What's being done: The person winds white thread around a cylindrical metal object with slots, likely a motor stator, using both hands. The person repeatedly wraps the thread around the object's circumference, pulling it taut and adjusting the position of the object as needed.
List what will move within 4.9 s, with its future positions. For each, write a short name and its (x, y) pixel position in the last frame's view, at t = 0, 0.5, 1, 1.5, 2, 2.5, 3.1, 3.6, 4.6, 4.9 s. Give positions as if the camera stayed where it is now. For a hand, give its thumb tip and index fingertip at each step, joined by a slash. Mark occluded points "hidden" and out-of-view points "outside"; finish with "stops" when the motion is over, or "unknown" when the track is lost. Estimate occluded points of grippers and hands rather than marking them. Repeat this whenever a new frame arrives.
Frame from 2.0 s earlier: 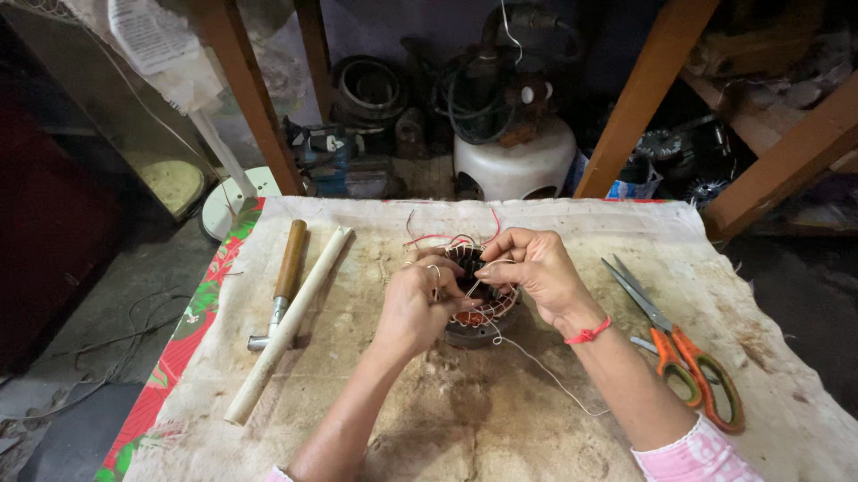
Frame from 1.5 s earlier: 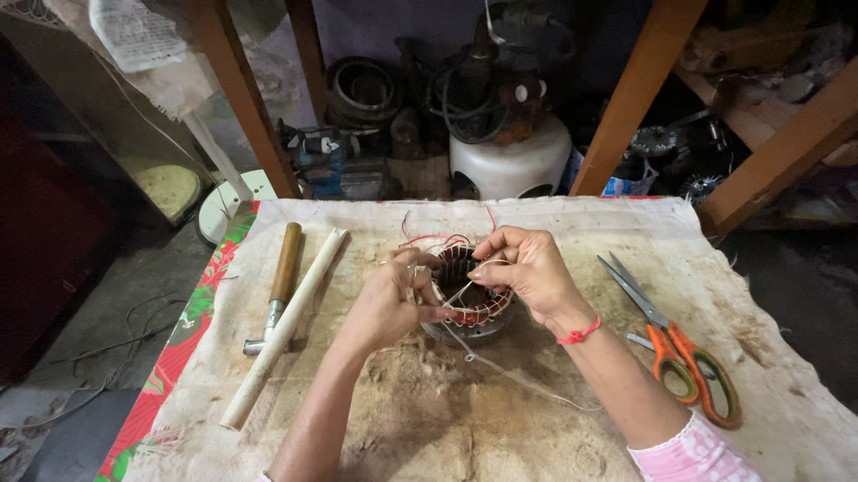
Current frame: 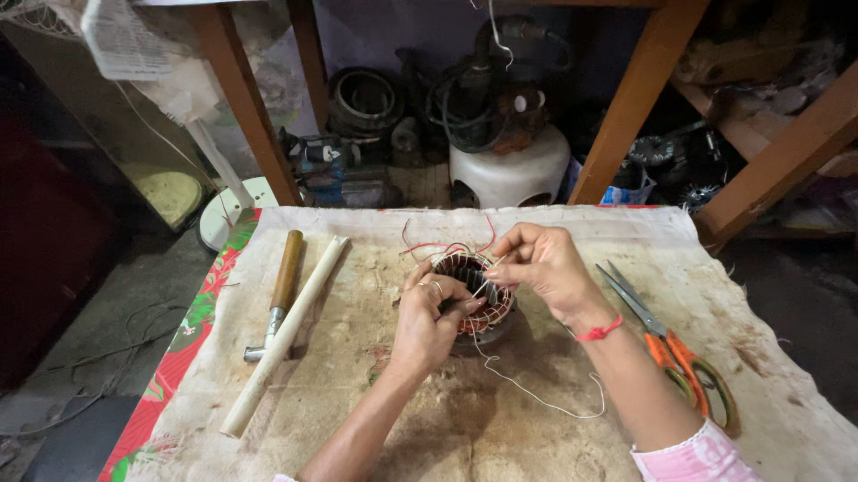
left hand: (477, 305)/(466, 303) (477, 305)/(467, 304) (477, 310)/(467, 304) (475, 305)/(472, 302) (472, 300)/(467, 305) (474, 300)/(472, 298) (475, 306)/(479, 292) (470, 306)/(478, 300) (474, 305)/(472, 300) (474, 304)/(470, 302)
right hand: (493, 272)/(497, 257) (542, 229)/(542, 222) (494, 299)/(494, 294) (491, 301)/(491, 294) (483, 310)/(488, 305) (485, 301)/(489, 300) (484, 289)/(487, 296) (484, 281)/(495, 296) (483, 309)/(484, 279) (488, 314)/(475, 288)

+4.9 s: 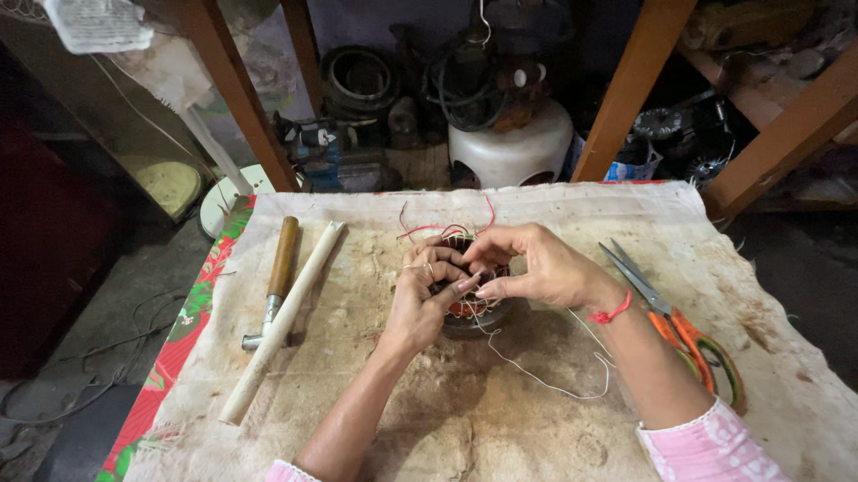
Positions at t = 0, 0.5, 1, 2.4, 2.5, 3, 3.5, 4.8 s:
left hand: (471, 286)/(468, 284) (471, 286)/(468, 284) (468, 285)/(462, 281) (460, 282)/(450, 284) (462, 280)/(450, 285) (462, 279)/(453, 284) stops
right hand: (484, 296)/(471, 269) (484, 279)/(482, 278) (482, 282)/(480, 277) (471, 294)/(476, 283) stops

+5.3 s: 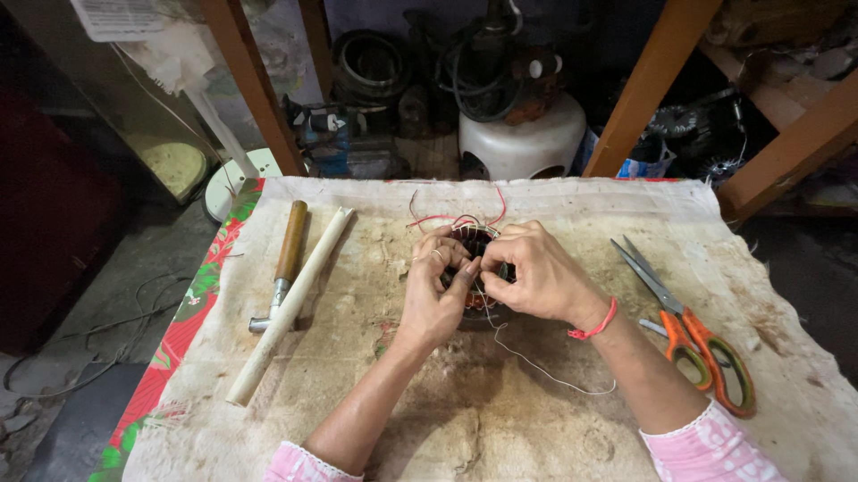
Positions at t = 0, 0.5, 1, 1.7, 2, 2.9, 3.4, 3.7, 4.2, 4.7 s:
left hand: (473, 268)/(467, 274) (477, 269)/(467, 274) (479, 268)/(470, 274) (479, 267)/(470, 273) (479, 265)/(468, 273) (473, 262)/(472, 261) (471, 293)/(492, 275) (463, 293)/(495, 281) (476, 284)/(488, 276) (486, 286)/(483, 277)
right hand: (485, 280)/(498, 275) (493, 274)/(502, 266) (491, 275)/(491, 264) (490, 262)/(495, 261) (487, 258)/(497, 253) (489, 259)/(500, 260) (494, 258)/(501, 260) (494, 259)/(500, 259) (492, 256)/(497, 256) (502, 241)/(507, 244)

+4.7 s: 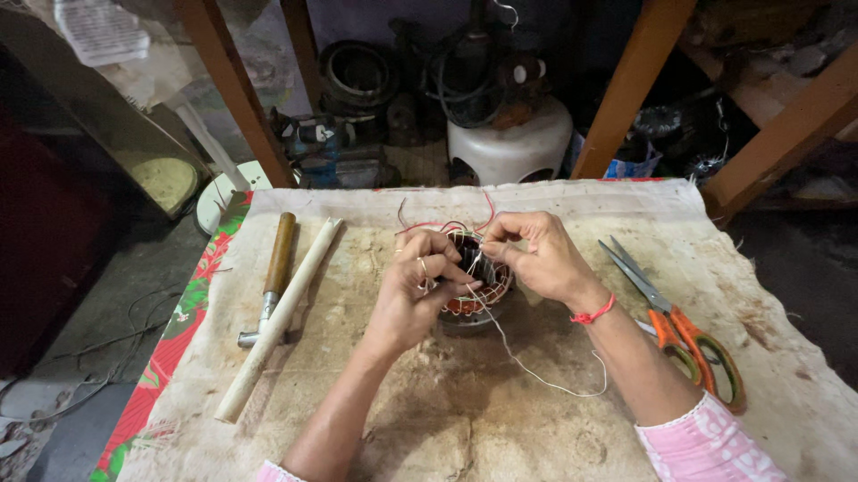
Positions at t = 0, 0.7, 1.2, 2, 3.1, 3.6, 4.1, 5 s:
white thread: (509, 351) (477, 281) (474, 364) (529, 338) (499, 340) (453, 294) (451, 350) (569, 356)
slotted metal motor stator: (468, 280) (457, 280) (457, 280) (451, 285) (439, 285) (447, 279) (456, 285) (466, 284)
left hand: (470, 293)/(467, 284) (461, 276)/(455, 278) (474, 389)/(461, 395) (453, 358)/(423, 310) (452, 316)/(453, 308) (456, 317)/(453, 298) (461, 316)/(463, 308) (468, 315)/(461, 310)
right hand: (484, 248)/(489, 251) (480, 243)/(488, 244) (483, 274)/(489, 295) (464, 257)/(462, 274) (421, 247)/(431, 267) (439, 281)/(440, 293) (429, 481)/(430, 462) (582, 339)/(591, 318)

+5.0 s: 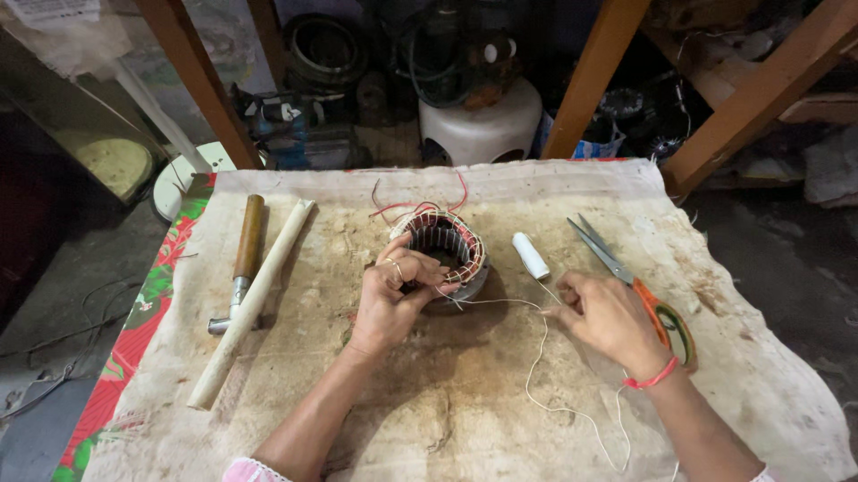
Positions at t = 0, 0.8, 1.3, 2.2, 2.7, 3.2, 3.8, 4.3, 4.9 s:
white thread: (542, 328) (539, 323) (567, 291) (542, 321) (544, 325) (544, 325) (540, 337) (532, 370) (439, 350)
white thread spool: (531, 256) (531, 256) (531, 256) (531, 256) (503, 251) (571, 209) (560, 222) stops
slotted metal motor stator: (442, 260) (438, 259) (441, 259) (441, 256) (441, 254) (444, 258) (444, 261) (441, 259) (448, 290)
right hand: (554, 311)/(563, 291) (552, 299)/(556, 284) (539, 246)/(546, 248) (570, 231)/(567, 212) (492, 276)/(488, 246) (580, 221)/(585, 202) (554, 352)/(553, 331) (552, 416)/(561, 403) (326, 275)/(348, 266)

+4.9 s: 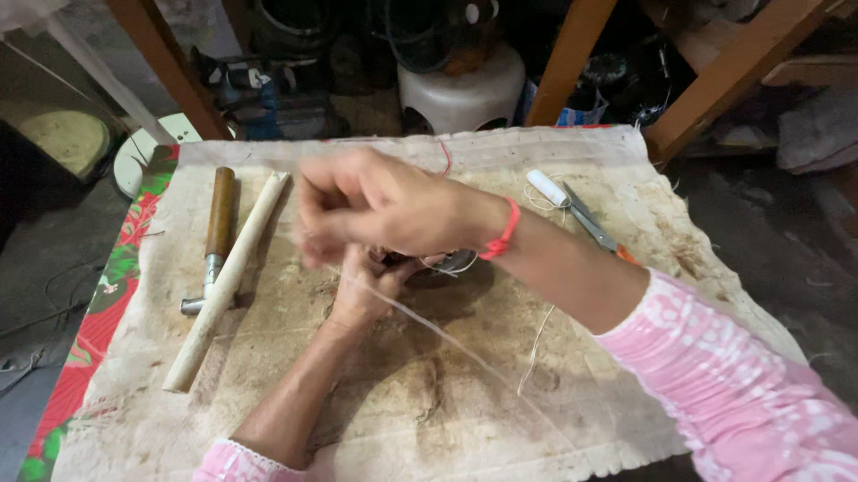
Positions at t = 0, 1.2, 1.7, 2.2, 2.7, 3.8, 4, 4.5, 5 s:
white thread: (422, 321) (490, 356) (525, 240) (543, 278) (549, 293) (520, 265) (522, 266) (550, 283) (544, 287)
slotted metal motor stator: (432, 260) (424, 231) (421, 231) stops
right hand: (293, 243)/(318, 232) (518, 423)/(529, 411) (496, 125)/(514, 136) (600, 336)/(613, 335) (592, 259)/(606, 262) (540, 258)/(542, 249) (545, 257)/(544, 246) (555, 257)/(545, 239) unknown

